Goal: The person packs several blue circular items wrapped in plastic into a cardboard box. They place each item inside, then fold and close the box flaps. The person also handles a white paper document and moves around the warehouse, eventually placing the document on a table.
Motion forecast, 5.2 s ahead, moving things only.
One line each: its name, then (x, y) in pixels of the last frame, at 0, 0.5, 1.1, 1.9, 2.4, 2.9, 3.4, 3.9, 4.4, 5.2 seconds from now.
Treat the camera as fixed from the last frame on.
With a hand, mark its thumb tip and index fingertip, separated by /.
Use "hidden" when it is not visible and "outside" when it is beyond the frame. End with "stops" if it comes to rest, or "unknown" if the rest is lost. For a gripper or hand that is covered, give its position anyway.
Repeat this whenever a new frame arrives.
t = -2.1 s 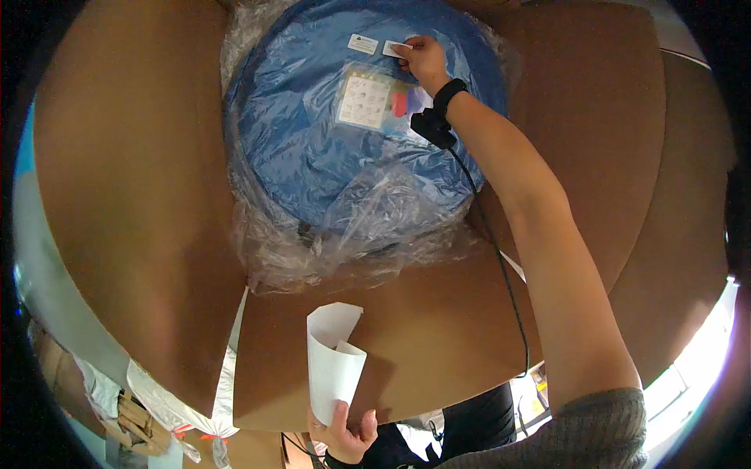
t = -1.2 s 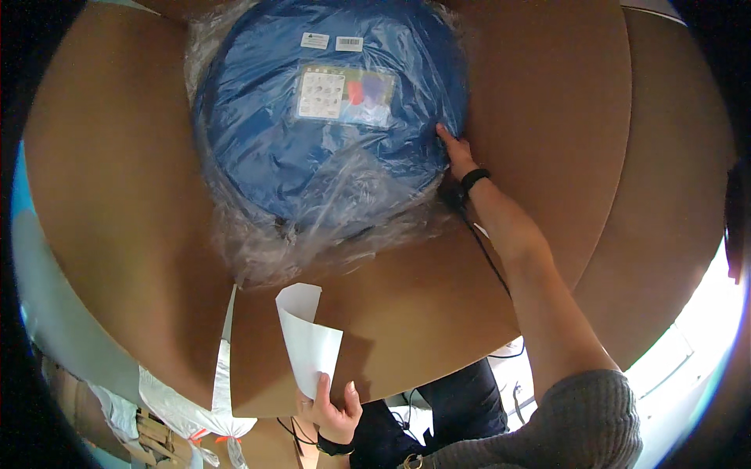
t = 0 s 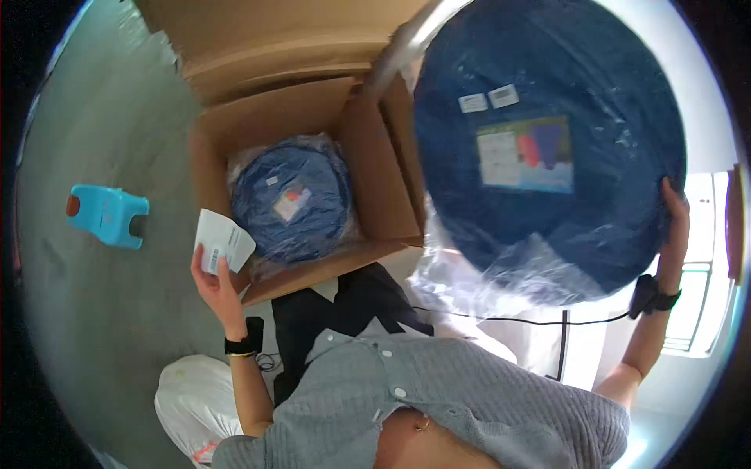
round blue bag in plastic wrap: (546, 147) (544, 136) (482, 159) stops
round blue bag in plastic wrap: (291, 202) (291, 202) (291, 202) (291, 202) (291, 202) (291, 202) (291, 202) (289, 197) (295, 202) (242, 178)
white barcode label sheet: (222, 243) (244, 236) (397, 201) (255, 285) (258, 252) (277, 302) (278, 298) (279, 296) (280, 295) (219, 271)
small barcode sticker: (503, 96) (510, 116) (480, 144) stops
small barcode sticker: hidden hidden hidden (250, 280) (265, 241) (300, 177) (298, 175) (299, 174) (301, 174) (240, 154)
left hand: (222, 262)/(203, 246) (250, 264)/(217, 244) (400, 248)/(353, 176) (255, 285)/(245, 259) (269, 276)/(245, 261) (304, 321)/(282, 307) (302, 315)/(280, 304) (302, 318)/(281, 304) (302, 318)/(282, 303) (236, 290)/(212, 282)
right hand: (663, 182)/(650, 177) (586, 129)/(585, 123) (545, 183)/(538, 149) (261, 270)/(251, 250) (273, 227)/(269, 222) (299, 176)/(303, 174) (297, 175)/(308, 164) (350, 196)/(363, 194) (355, 197)/(373, 192) (279, 186)/(281, 183)

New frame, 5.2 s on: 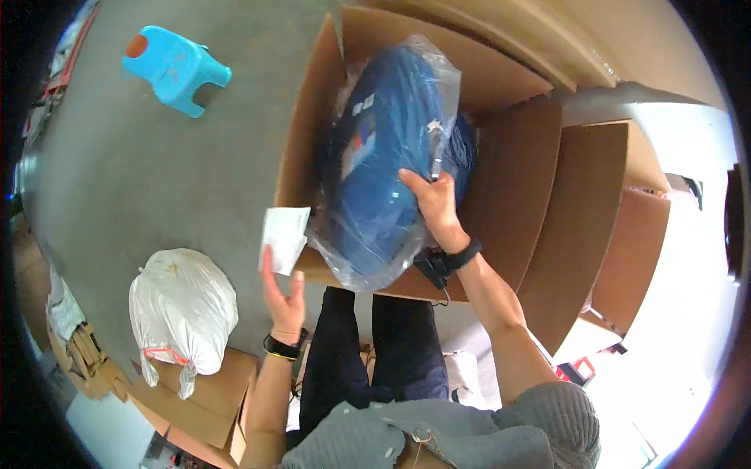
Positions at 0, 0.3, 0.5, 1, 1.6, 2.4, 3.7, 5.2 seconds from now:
round blue bag in plastic wrap: (385, 162) (612, 253) (696, 332) (665, 311) (587, 270) stops
round blue bag in plastic wrap: (462, 152) (462, 152) (462, 152) (462, 152) (462, 152) (462, 152) (462, 152) (375, 149)
white barcode label sheet: (284, 238) (208, 244) (194, 253) (239, 296) (554, 404) (342, 364) (308, 254) (309, 246)
small barcode sticker: (368, 102) (597, 132) hidden (677, 246) (607, 245) hidden hidden hidden
small barcode sticker: hidden hidden hidden hidden hidden (376, 320) (403, 123) (390, 111)
left hand: (300, 272)/(269, 248) (229, 275)/(193, 249) (217, 287)/(177, 259) (269, 342)/(206, 304) (548, 411)/(549, 401) (324, 357)/(315, 330) (324, 292)/(310, 269) (329, 285)/(306, 261)
right hand: (408, 176)/(409, 170) (671, 324)/(670, 305) unknown

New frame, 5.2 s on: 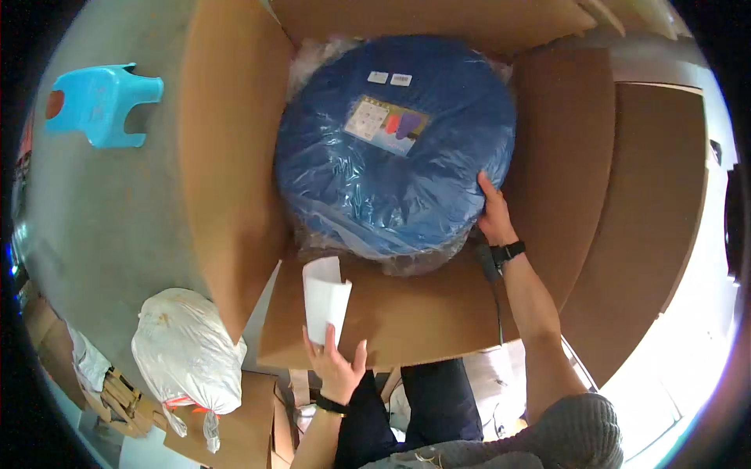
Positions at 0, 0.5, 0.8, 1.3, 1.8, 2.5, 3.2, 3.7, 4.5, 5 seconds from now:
round blue bag in plastic wrap: (395, 144) (663, 393) hidden (703, 320) (672, 286) stops
round blue bag in plastic wrap: hidden (369, 140) (369, 140) (369, 140) (369, 140) (369, 140) (369, 140) (369, 140) (371, 145) (388, 157)
white barcode label sheet: (325, 300) (181, 389) (177, 449) hidden hidden outside (314, 311) (322, 310) (316, 292) (317, 291)
small barcode sticker: (401, 80) (704, 206) hidden (714, 267) (688, 263) hidden hidden hidden hidden hidden
left hand: (362, 344)/(326, 325) (237, 399)/(176, 380) (220, 434)/(154, 418) unknown

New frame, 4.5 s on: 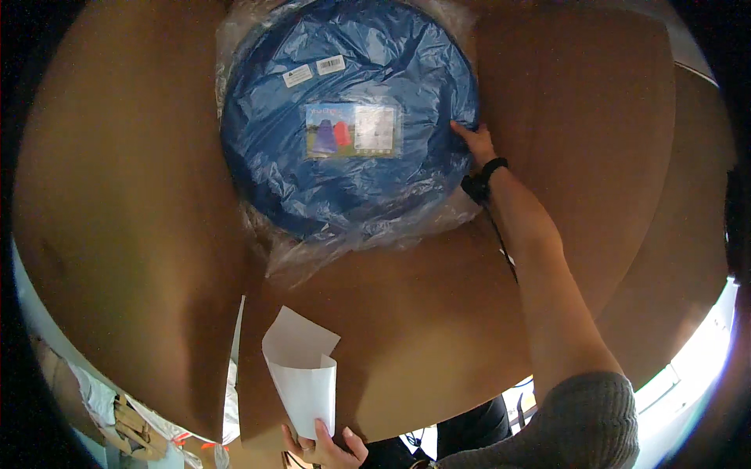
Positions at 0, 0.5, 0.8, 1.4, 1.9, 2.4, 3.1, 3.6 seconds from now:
round blue bag in plastic wrap: (350, 121) (383, 148) (402, 206) hidden hidden (659, 246) stops
white barcode label sheet: (302, 373) (305, 337) (255, 349) (105, 309) (142, 438) (277, 464) (305, 302) (314, 117)
small barcode sticker: (331, 64) (329, 67) (305, 45) hidden hidden (678, 200) stops
left hand: (345, 430)/(315, 416) (352, 412)/(314, 395) (328, 468)/(266, 453) unknown
right hand: (452, 125)/(468, 119) (502, 183)/(490, 166) (448, 322)/(446, 297) unknown

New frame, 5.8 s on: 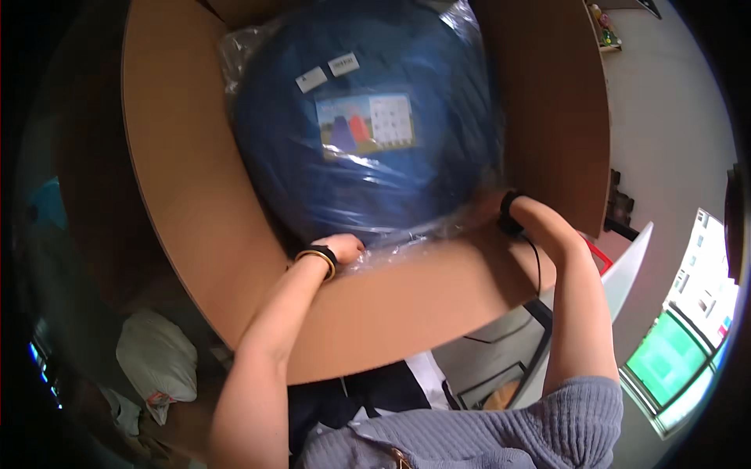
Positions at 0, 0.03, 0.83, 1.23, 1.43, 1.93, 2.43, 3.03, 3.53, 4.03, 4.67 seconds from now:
round blue bag in plastic wrap: (366, 123) (363, 121) (364, 143) stops
left hand: (357, 254)/(361, 250) (357, 254)/(358, 251) (373, 237)/(354, 226) (271, 441)/(244, 411) (198, 438)/(179, 422) (195, 461)/(191, 457) (201, 458)/(205, 457) (218, 451)/(222, 449) (232, 401)/(235, 403) (229, 400)/(231, 395) (226, 404)/(236, 403)
right hand: (469, 217)/(472, 205) (463, 218)/(467, 203) (484, 238)/(481, 219) (374, 411)/(369, 391) (288, 386)/(281, 373) (149, 386)/(145, 377) (112, 385)/(110, 379) (166, 444)/(168, 445) (188, 428)/(192, 430) (184, 433)/(184, 432) outside

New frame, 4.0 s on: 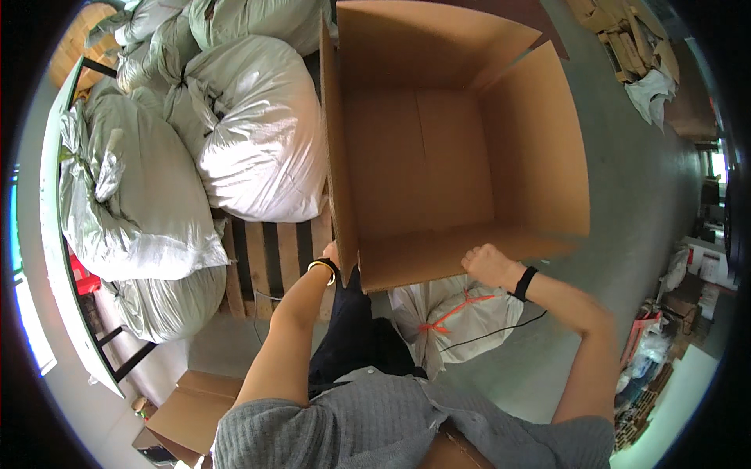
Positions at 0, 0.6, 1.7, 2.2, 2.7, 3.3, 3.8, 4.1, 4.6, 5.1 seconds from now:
empty cardboard box: (446, 152) (463, 136) (513, 241) (363, 337) (222, 466) outside outside outside outside outside
left hand: (350, 243)/(350, 239) (357, 242)/(345, 226) (364, 361)/(390, 347) (314, 438)/(332, 414) outside/(304, 466) (412, 461)/(405, 451) (421, 429)/(419, 419) (403, 431)/(403, 422) (398, 454)/(396, 443) (405, 429)/(406, 418)
right hand: (473, 267)/(473, 263) (536, 189)/(549, 178) unknown

